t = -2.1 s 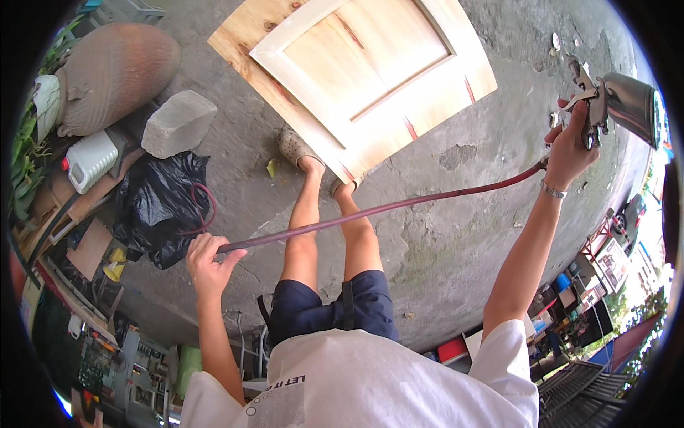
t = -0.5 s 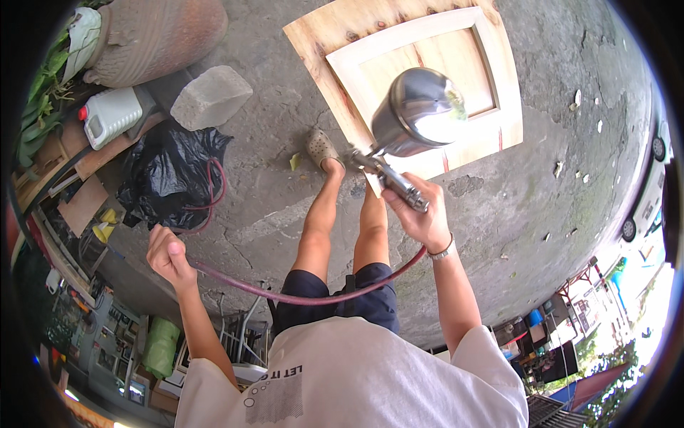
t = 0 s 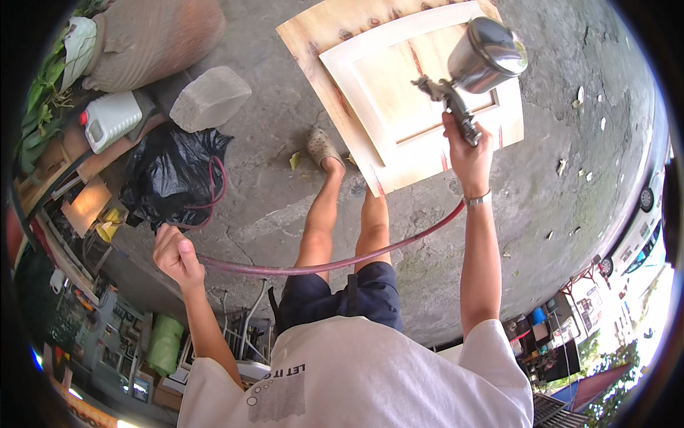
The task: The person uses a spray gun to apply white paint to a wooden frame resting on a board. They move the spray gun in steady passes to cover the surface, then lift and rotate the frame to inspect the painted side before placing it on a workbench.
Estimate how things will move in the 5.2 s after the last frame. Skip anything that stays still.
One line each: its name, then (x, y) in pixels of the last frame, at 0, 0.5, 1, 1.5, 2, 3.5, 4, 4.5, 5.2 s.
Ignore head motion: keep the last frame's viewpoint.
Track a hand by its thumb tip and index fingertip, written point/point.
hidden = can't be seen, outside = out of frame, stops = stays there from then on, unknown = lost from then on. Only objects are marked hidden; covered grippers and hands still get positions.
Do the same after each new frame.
metal spray gun with paint cup: (470, 77) (534, 65) (557, 84) (458, 97) (386, 129) (557, 80) (459, 88) (377, 128) (527, 63)
red air hose: (337, 264) (385, 229) (383, 229) (328, 275) (315, 306) (383, 238) (325, 279) (308, 307) (392, 235)
left hand: (186, 236)/(185, 252) (202, 224)/(194, 243) (196, 221)/(192, 240) (171, 235)/(174, 253) (171, 239)/(175, 255) (198, 232)/(193, 250) (175, 245)/(176, 259) (173, 247)/(177, 261) (211, 233)/(201, 253)
right hand: (444, 117)/(448, 121) (511, 79)/(508, 88) (530, 92)/(526, 98) (433, 133)/(438, 139) (375, 184)/(380, 175) (529, 88)/(524, 93) (432, 126)/(436, 131) (366, 184)/(372, 174) (504, 81)/(503, 88)

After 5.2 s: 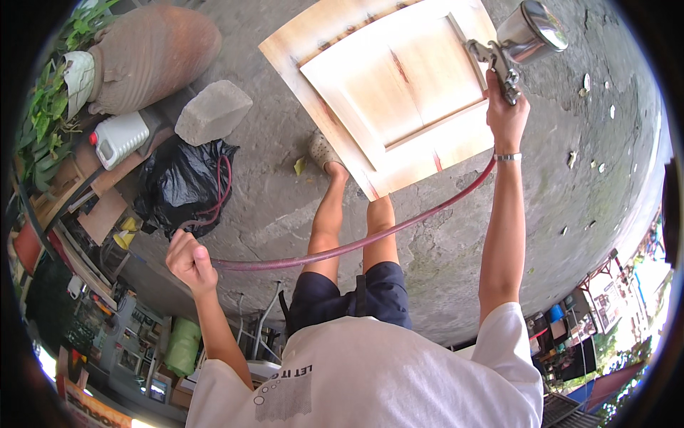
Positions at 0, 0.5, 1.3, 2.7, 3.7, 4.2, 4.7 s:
metal spray gun with paint cup: (513, 51) (581, 118) (506, 290) (475, 316) (519, 287) (512, 277) (493, 255)
red air hose: (363, 242) (391, 227) (276, 245) (339, 292) (350, 280) (331, 274) (309, 275)
plywood board: (390, 88) (390, 88) (390, 88) (408, 86) (398, 96) stops
white-painted wooden frame: (399, 80) (399, 80) (399, 80) (425, 85) (415, 111) stops
left hand: (202, 242)/(197, 259) (225, 239)/(220, 254) (256, 32)/(256, 34) (295, 102)/(299, 101) (232, 202)/(219, 207) (214, 201)/(201, 209) (200, 195)/(188, 204)
right hand: (489, 73)/(490, 81) (545, 117)/(535, 118) (472, 269)/(467, 258) (445, 305)/(449, 291) (498, 276)/(491, 271) (490, 265)/(483, 260) (464, 249)/(456, 248)

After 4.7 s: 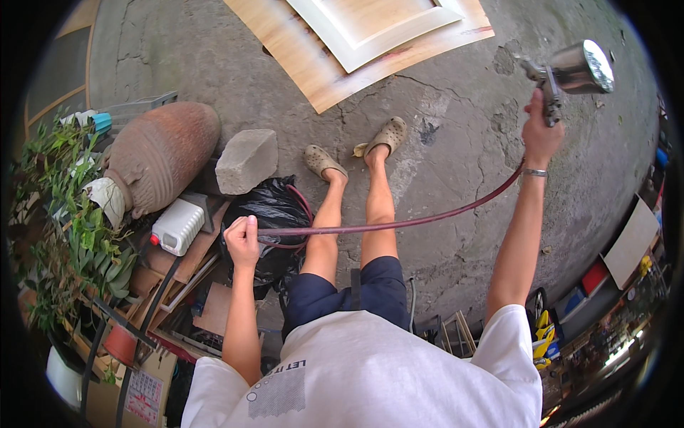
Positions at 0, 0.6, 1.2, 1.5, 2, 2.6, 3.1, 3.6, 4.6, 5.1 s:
metal spray gun with paint cup: (563, 77) (438, 113) (467, 73) (514, 56) (580, 60) (465, 61) (379, 108) (507, 38) (451, 95) (435, 95)
red air hose: (395, 225) (335, 268) (351, 259) (384, 231) (405, 189) (347, 258) (319, 289) (377, 232) (338, 267) (342, 272)
left hand: (252, 216)/(248, 232) (219, 224)/(221, 241) (223, 226)/(225, 244) (237, 219)/(236, 238) (246, 212)/(243, 232) (214, 227)/(218, 243) (208, 233)/(215, 248) (229, 225)/(228, 243) (214, 230)/(217, 245) (218, 229)/(222, 246)
right hand: (534, 92)/(529, 102) (414, 155)/(426, 160) (440, 116)/(448, 122) (489, 82)/(491, 91) (545, 63)/(539, 74) (440, 102)/(445, 109) (367, 164)/(378, 162) (483, 63)/(485, 77) (422, 139)/(431, 145) (414, 145)/(423, 145)

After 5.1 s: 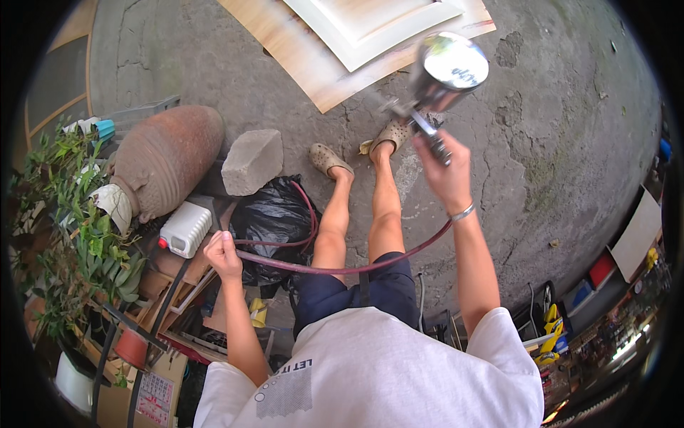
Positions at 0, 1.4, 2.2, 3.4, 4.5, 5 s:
metal spray gun with paint cup: (436, 91) (407, 129) (562, 128) hidden hidden outside
red air hose: (347, 271) (338, 278) (416, 257) (378, 84) (375, 10) (266, 91)
left hand: (224, 231)/(228, 246) (230, 225)/(232, 239) (375, 200)/(375, 196) (232, 162)/(232, 183) (202, 138)/(205, 163) (150, 163)/(161, 184)
right hand: (416, 142)/(425, 142) (394, 181)/(400, 170) (519, 160)/(519, 160) unknown

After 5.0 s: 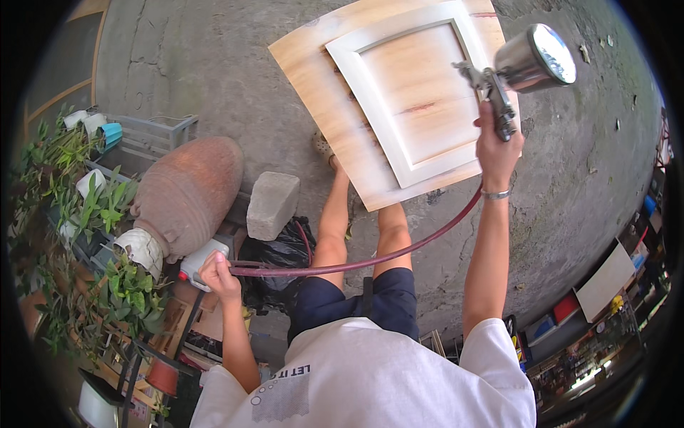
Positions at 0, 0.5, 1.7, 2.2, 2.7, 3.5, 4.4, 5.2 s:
metal spray gun with paint cup: (513, 75) (415, 100) (586, 105) (592, 119) (559, 91) (394, 110) (591, 83) (428, 68)
red air hose: (369, 262) (323, 289) (398, 220) (390, 190) (380, 224) (325, 295) (403, 213) (315, 286)
left hand: (219, 252)/(226, 267) (200, 252)/(209, 267) (233, 241)/(236, 258) (240, 225)/(242, 244) (222, 226)/(228, 244) (199, 243)/(212, 260) (234, 231)/(236, 249) (189, 233)/(200, 251)
right hand: (484, 103)/(483, 109) (389, 158)/(402, 157) (556, 102)/(546, 107) (575, 111)/(570, 112) (528, 103)/(522, 109) (381, 173)/(388, 161) (554, 82)/(544, 96) (402, 122)/(411, 126)

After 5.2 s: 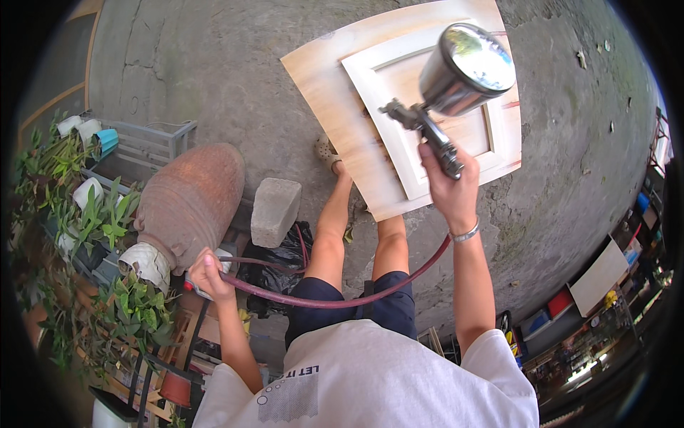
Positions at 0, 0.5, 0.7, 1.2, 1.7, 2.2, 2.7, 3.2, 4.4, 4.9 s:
metal spray gun with paint cup: (447, 96) (454, 65) (500, 58) (582, 86) (500, 94) (441, 179) (494, 247) (506, 258) (530, 284) (559, 280)
red air hose: (342, 304) (344, 296) (367, 275) (409, 234) (366, 283) (349, 295) (356, 296) (367, 303) (427, 322) (425, 317)
plywood board: (401, 98) (401, 98) (401, 98) (401, 98) (401, 98) (401, 98) (425, 117) (422, 118) (443, 151) (443, 151)
white-painted wooden frame: (425, 105) (425, 105) (425, 105) (425, 105) (425, 105) (425, 105) (435, 108) (431, 109) (456, 149) (456, 149)
left hand: (207, 255)/(217, 271) (204, 254)/(214, 269) (216, 251)/(224, 266) (241, 246)/(241, 262) (222, 237)/(226, 257) (264, 191)/(257, 196) (328, 31)/(324, 30) (298, 55)/(297, 58) (314, 186)/(316, 178) (364, 276)/(359, 275)
right hand: (420, 148)/(428, 151) (429, 113)/(437, 116) (474, 89)/(478, 96) (550, 88)/(542, 103) (467, 129)/(468, 131) (404, 226)/(414, 210) (442, 264)/(448, 255) (463, 273)/(463, 258) (493, 295)/(494, 278) (529, 279)/(529, 268)

